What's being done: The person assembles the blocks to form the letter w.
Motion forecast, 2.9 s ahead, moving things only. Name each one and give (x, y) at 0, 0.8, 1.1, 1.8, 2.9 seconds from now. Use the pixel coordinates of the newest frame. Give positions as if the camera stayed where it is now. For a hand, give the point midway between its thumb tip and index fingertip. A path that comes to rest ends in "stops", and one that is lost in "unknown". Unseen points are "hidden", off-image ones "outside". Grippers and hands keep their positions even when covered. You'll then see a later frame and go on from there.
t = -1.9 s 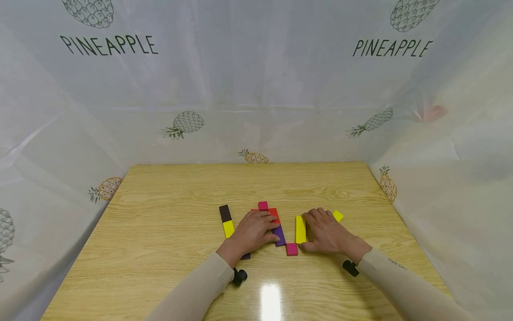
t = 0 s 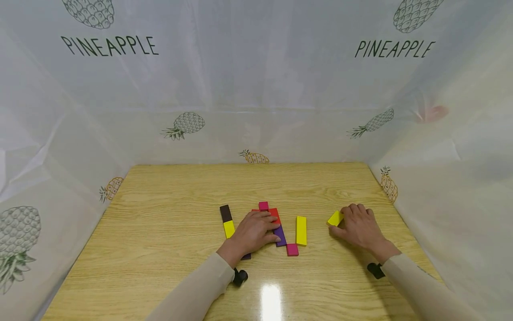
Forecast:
short yellow block: (335, 218) (327, 214) (321, 209) (304, 203) (301, 204)
right hand: (342, 225) (334, 219) (328, 214) (310, 207) (307, 206)

